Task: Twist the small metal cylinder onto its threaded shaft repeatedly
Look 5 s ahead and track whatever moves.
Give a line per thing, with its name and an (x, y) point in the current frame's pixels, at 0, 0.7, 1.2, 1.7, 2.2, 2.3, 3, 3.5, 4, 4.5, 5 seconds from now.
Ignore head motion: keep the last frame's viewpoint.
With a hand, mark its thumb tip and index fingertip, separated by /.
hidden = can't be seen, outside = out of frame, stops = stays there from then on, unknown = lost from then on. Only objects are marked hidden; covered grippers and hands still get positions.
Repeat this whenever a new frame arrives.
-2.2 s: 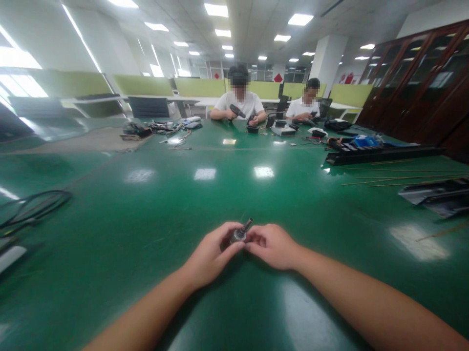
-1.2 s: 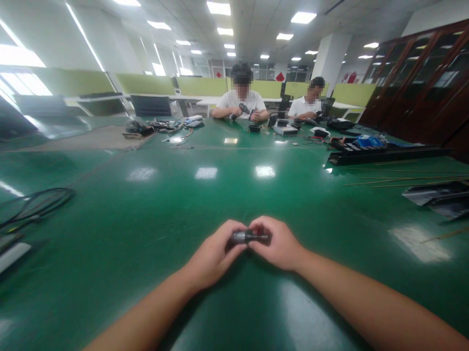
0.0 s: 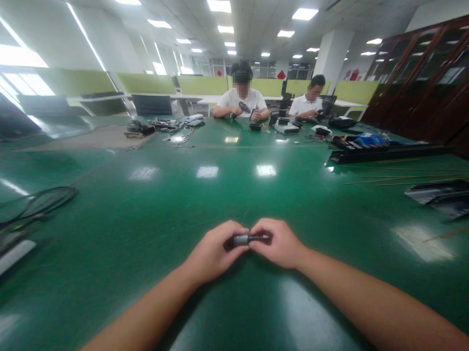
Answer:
small metal cylinder: (241, 240) (242, 241) (241, 240) (241, 240) (240, 240) (240, 239) (235, 237) (234, 235) stops
left hand: (246, 246)/(250, 237) (245, 248)/(248, 238) (244, 247)/(248, 237) (243, 247)/(247, 237) (243, 246)/(246, 235) (243, 246)/(246, 235) (240, 244)/(243, 232) (239, 242)/(242, 230) (239, 241)/(241, 229) stops
right hand: (254, 245)/(252, 242) (253, 244)/(253, 243) (253, 245)/(253, 243) (253, 246)/(254, 243) (252, 243)/(253, 241) (252, 243)/(254, 241) (255, 240)/(255, 238) (256, 237)/(257, 236) stops

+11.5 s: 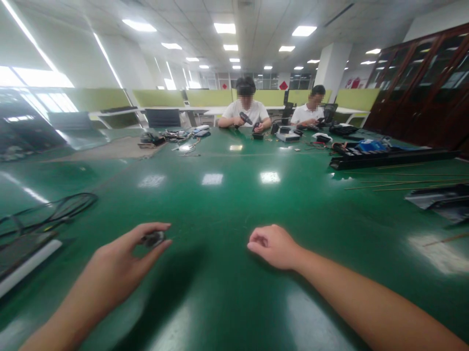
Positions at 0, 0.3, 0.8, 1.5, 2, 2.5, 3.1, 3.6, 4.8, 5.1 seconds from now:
small metal cylinder: (154, 238) (238, 231) (238, 240) (244, 240) (244, 237) stops
dark threaded metal shaft: hidden hidden (230, 250) (245, 242) (252, 237) (260, 231) (262, 234) stops
left hand: (184, 239)/(180, 225) (246, 236)/(248, 226) (250, 245)/(250, 240) (251, 244)/(252, 239) (250, 243)/(250, 235) (249, 242)/(251, 227) (248, 239)/(251, 230) stops
right hand: (249, 246)/(252, 249) (252, 247)/(253, 249) (254, 248)/(254, 250) (255, 248)/(255, 250) (256, 249)/(259, 251) (259, 243)/(255, 234) (256, 242)/(253, 234) (257, 240)/(251, 233) (255, 240)/(255, 237) (255, 238)/(256, 236)

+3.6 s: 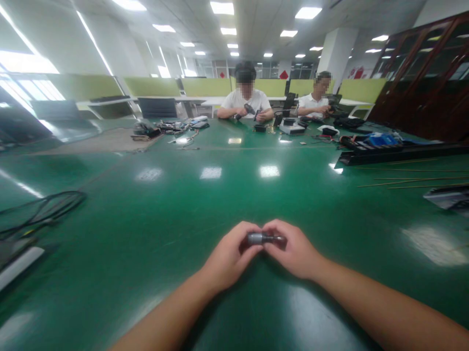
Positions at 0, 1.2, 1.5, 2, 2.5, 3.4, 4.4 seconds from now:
small metal cylinder: (255, 238) (255, 239) (255, 238) (253, 235) (251, 232) (250, 230) (248, 228)
dark threaded metal shaft: (275, 239) (275, 238) (275, 237) (274, 234) (270, 230) (270, 228) (267, 228)
left hand: (259, 246)/(263, 234) (260, 246)/(260, 235) (260, 246)/(259, 234) (259, 243)/(259, 231) (256, 239)/(257, 227) (255, 236)/(256, 225) (254, 235)/(254, 224)
right hand: (268, 245)/(262, 236) (267, 244)/(266, 241) (266, 243)/(267, 240) (266, 240)/(268, 239) (267, 235)/(269, 234) (269, 232)/(271, 232) (272, 227)/(276, 231)

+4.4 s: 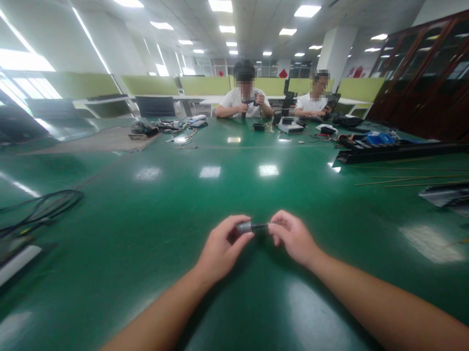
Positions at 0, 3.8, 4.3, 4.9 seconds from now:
right hand: (268, 226)/(272, 229) (258, 247)/(255, 244) stops

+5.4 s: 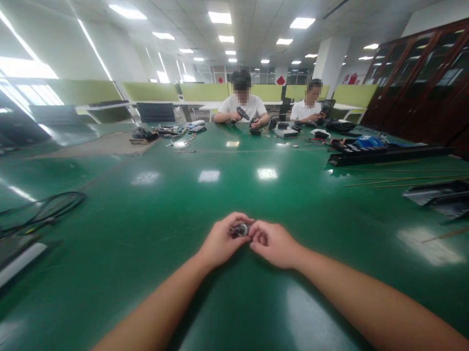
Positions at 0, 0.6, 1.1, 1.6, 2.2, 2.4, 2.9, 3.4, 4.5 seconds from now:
left hand: (250, 238)/(251, 223) (250, 237)/(249, 228) (253, 234)/(247, 215) (249, 227)/(249, 217) (249, 236)/(250, 225) stops
right hand: (255, 246)/(250, 241) (255, 249)/(249, 242) (255, 248)/(251, 237) (256, 237)/(255, 228) (257, 237)/(254, 228) (256, 236)/(253, 230) (256, 235)/(254, 230) (256, 235)/(255, 230) (255, 232)/(254, 228)

